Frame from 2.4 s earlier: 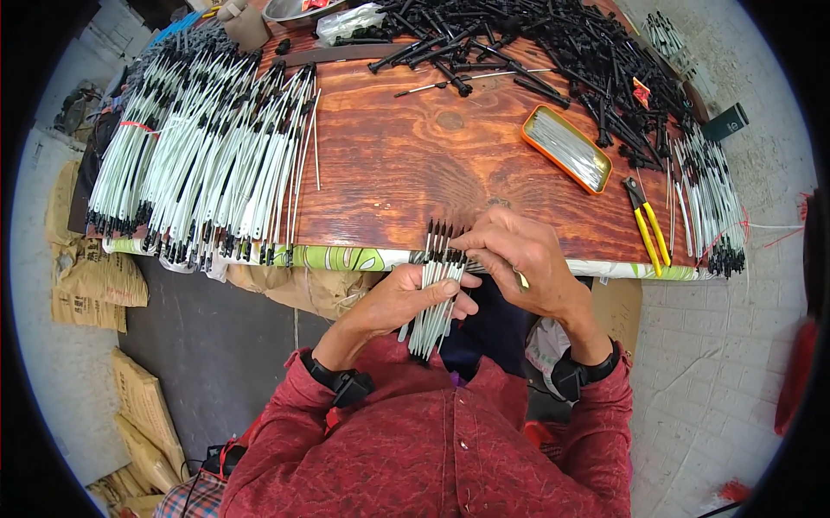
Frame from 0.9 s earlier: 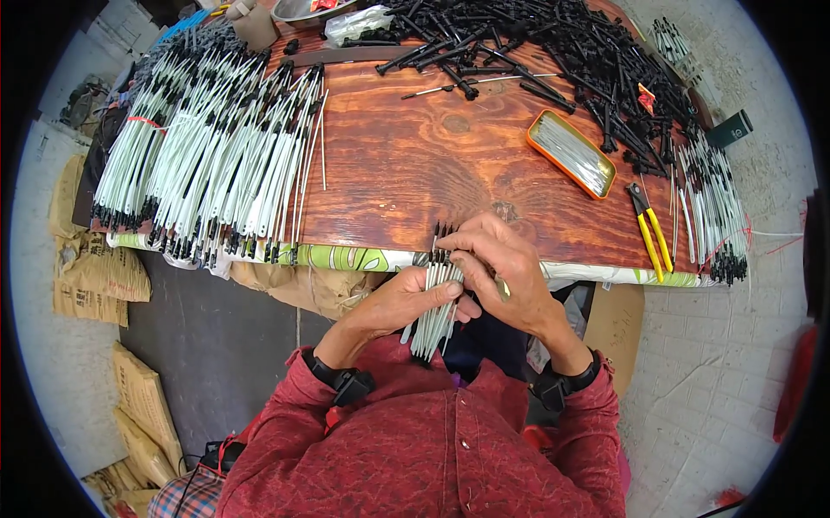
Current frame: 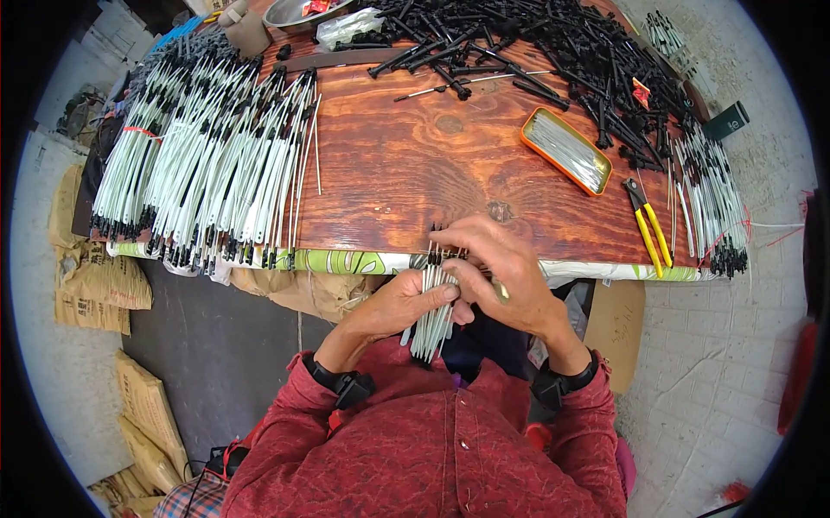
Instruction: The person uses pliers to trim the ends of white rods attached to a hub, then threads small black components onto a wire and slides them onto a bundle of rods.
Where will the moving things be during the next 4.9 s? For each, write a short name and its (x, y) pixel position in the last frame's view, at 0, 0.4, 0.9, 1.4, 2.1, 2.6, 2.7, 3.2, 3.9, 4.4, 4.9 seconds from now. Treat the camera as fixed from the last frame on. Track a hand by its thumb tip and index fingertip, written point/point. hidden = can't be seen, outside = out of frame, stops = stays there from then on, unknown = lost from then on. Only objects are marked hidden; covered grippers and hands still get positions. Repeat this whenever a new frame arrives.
bundle of white rods with black tips: (434, 298) (439, 292) (422, 290) (424, 304) (429, 287) (421, 291) (420, 292) (409, 304) (435, 301) (441, 300) (442, 300)
left hand: (456, 288)/(467, 299) (456, 289)/(467, 303) (430, 293)/(452, 309) (424, 308)/(443, 326) (437, 279)/(451, 294) (427, 282)/(441, 297) (424, 283)/(437, 299) (411, 295)/(421, 311) (451, 317)/(456, 325) (454, 315)/(456, 324) (454, 314)/(462, 313)
right hand: (457, 262)/(444, 242) (491, 259)/(485, 247) (483, 261)/(469, 239) (457, 290)/(423, 283) (458, 289)/(422, 271) (416, 336)/(413, 281) (415, 334)/(414, 288) (426, 314)/(414, 293) (445, 308)/(423, 296) (486, 297)/(488, 261) (461, 271)/(454, 235)

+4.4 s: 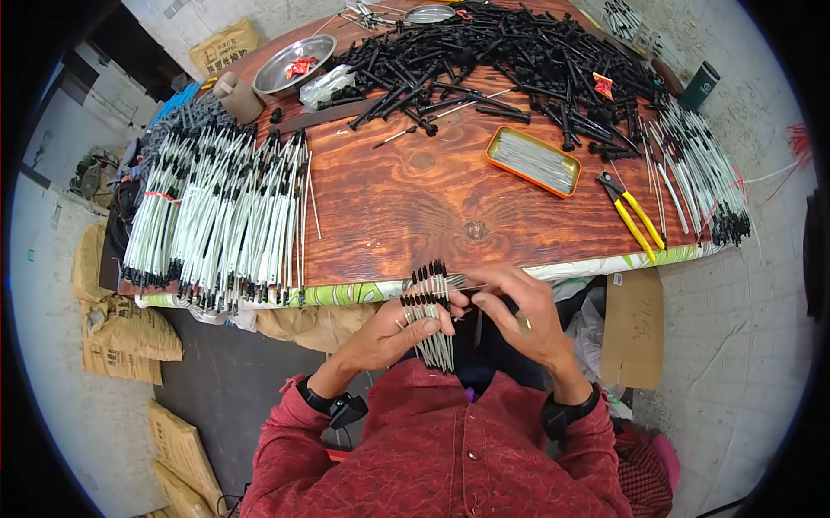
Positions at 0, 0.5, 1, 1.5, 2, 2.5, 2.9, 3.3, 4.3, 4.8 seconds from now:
bundle of white rods with black tips: (429, 315) (431, 315) (431, 320) (430, 315) (433, 318) (438, 307) (437, 304) (429, 295) (414, 299) (411, 316)
thin metal wire: hidden (457, 296) (460, 298) (442, 296) hidden hidden hidden hidden (415, 288) (395, 319)
left hand: (440, 326)/(448, 336) (443, 326)/(454, 326) (443, 325)/(448, 338) (443, 318)/(451, 327) (452, 317)/(462, 320) (454, 310)/(463, 313) (450, 308)/(461, 308) (439, 303)/(451, 308) (434, 298)/(449, 297) (428, 323)/(446, 317)
right hand: (475, 309)/(472, 275) (444, 286)/(431, 255) (440, 291)/(423, 266) (432, 282)/(419, 267) (438, 282)/(425, 274) (435, 278)/(423, 271) (434, 282)/(423, 269) (435, 272)/(413, 265) (469, 255)/(457, 235) (444, 291)/(417, 276)

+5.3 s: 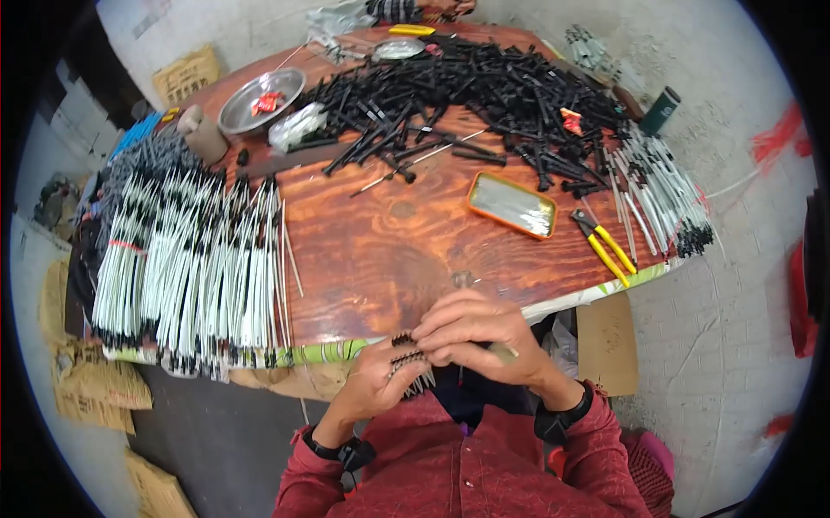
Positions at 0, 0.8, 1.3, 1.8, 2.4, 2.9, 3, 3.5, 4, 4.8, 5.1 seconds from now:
bundle of white rods with black tips: (411, 364) (411, 376) (417, 377) (420, 386) (411, 384) (418, 382) (415, 379) stops
thin metal wire: (396, 364) (393, 376) (392, 385) (398, 398) (392, 396) (395, 394) (396, 391) (410, 378) (410, 382) stops
thin metal wire: hidden hidden hidden hidden hidden (540, 167) (531, 188) (448, 345) (442, 351) (432, 359) hidden
left hand: (420, 368)/(430, 354) (419, 381)/(426, 376) (436, 382)/(454, 376) (440, 393)/(459, 386) (434, 391)/(454, 384) (437, 389)/(457, 382) (436, 386)/(456, 379) (431, 379)/(457, 364) (435, 384)/(459, 368) (437, 386)/(452, 372) unknown
right hand: (439, 362)/(427, 343) (419, 384)/(412, 362) (508, 210)/(508, 202) (508, 205)/(513, 201) (516, 192)/(519, 191) (549, 156)/(545, 160) (561, 139)/(554, 142) (474, 338)/(471, 334) (557, 259)/(548, 237) (455, 358)/(437, 351) (455, 358)/(438, 351)

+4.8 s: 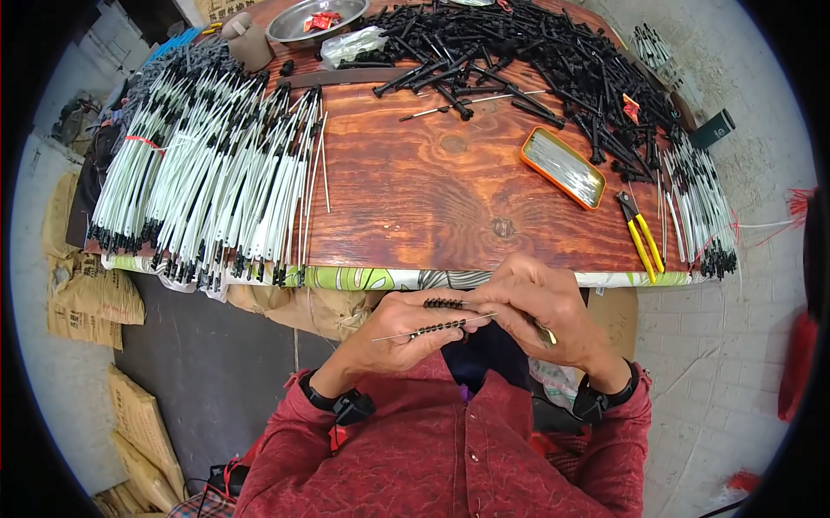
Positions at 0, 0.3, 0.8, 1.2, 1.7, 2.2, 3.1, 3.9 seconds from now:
thin metal wire: (464, 303) hidden hidden hidden hidden hidden (480, 308) hidden

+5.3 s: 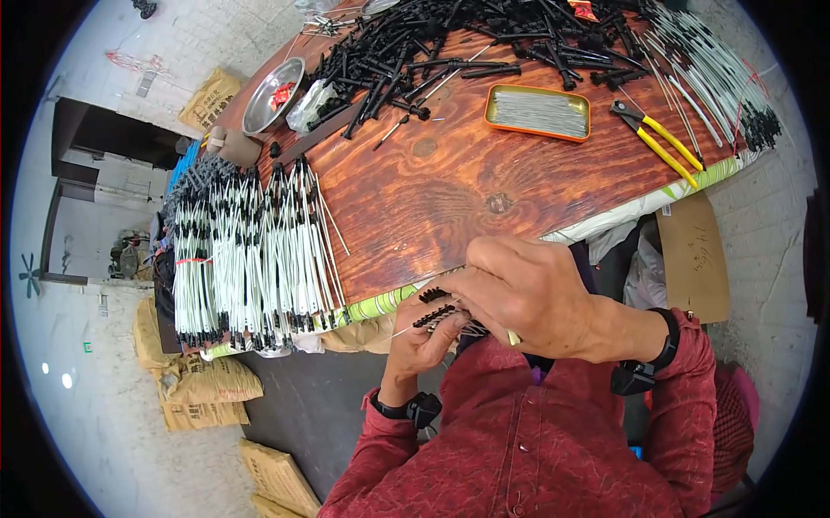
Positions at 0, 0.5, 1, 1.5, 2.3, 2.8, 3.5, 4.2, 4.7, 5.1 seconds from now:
bundle of white rods with black tips: (440, 315) (439, 307) (414, 295) (406, 282) (442, 314) (441, 316) (420, 297) (425, 302) (433, 297) (428, 295)
left hand: (465, 319)/(466, 309) (463, 307)/(463, 297) (442, 305)/(445, 298) (426, 295)/(430, 278) (427, 295)/(444, 280) (426, 294)/(442, 278) (411, 271)/(434, 254) (413, 279)/(434, 262) (429, 282)/(447, 265) (441, 286)/(461, 272)
right hand: (474, 296)/(454, 279) (469, 286)/(457, 270) (448, 282)/(439, 268) (435, 265)/(438, 254) (445, 269)/(449, 254) (442, 265)/(442, 253) (532, 117)/(533, 109) (555, 97)/(555, 92) (633, 57)/(635, 55) (517, 28)/(516, 28)

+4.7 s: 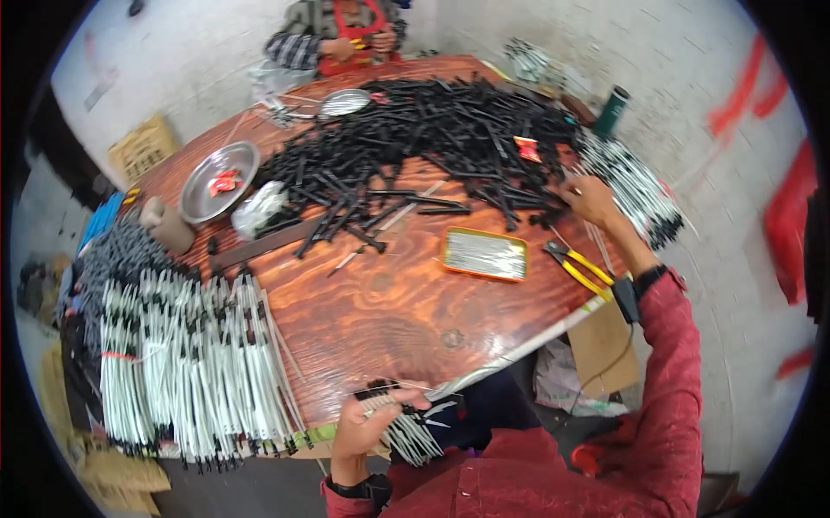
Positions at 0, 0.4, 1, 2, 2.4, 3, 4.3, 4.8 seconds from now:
bundle of white rods with black tips: (401, 422) (395, 421) (395, 415) (399, 415) (391, 415) (405, 436) (417, 437) (420, 437)
thin metal wire: (412, 383) (417, 387) (437, 398) (447, 399) (424, 399) (412, 384) stops
small dark green tool: hidden hidden hidden (387, 102) (434, 210) (471, 373) (455, 390) hidden
left hand: (396, 410)/(409, 394) (408, 412)/(423, 399) (408, 419)/(425, 406) (406, 412)/(425, 403) (399, 412)/(414, 408) (387, 421)/(402, 404) (393, 415)/(409, 395) (398, 415)/(413, 393)
right hand: (560, 191)/(561, 189) (470, 168)/(468, 166) (391, 113)/(388, 109) (394, 100)/(389, 97) (444, 213)/(429, 209) (449, 381)/(437, 376) (446, 395)/(437, 387) (441, 400)/(439, 392)

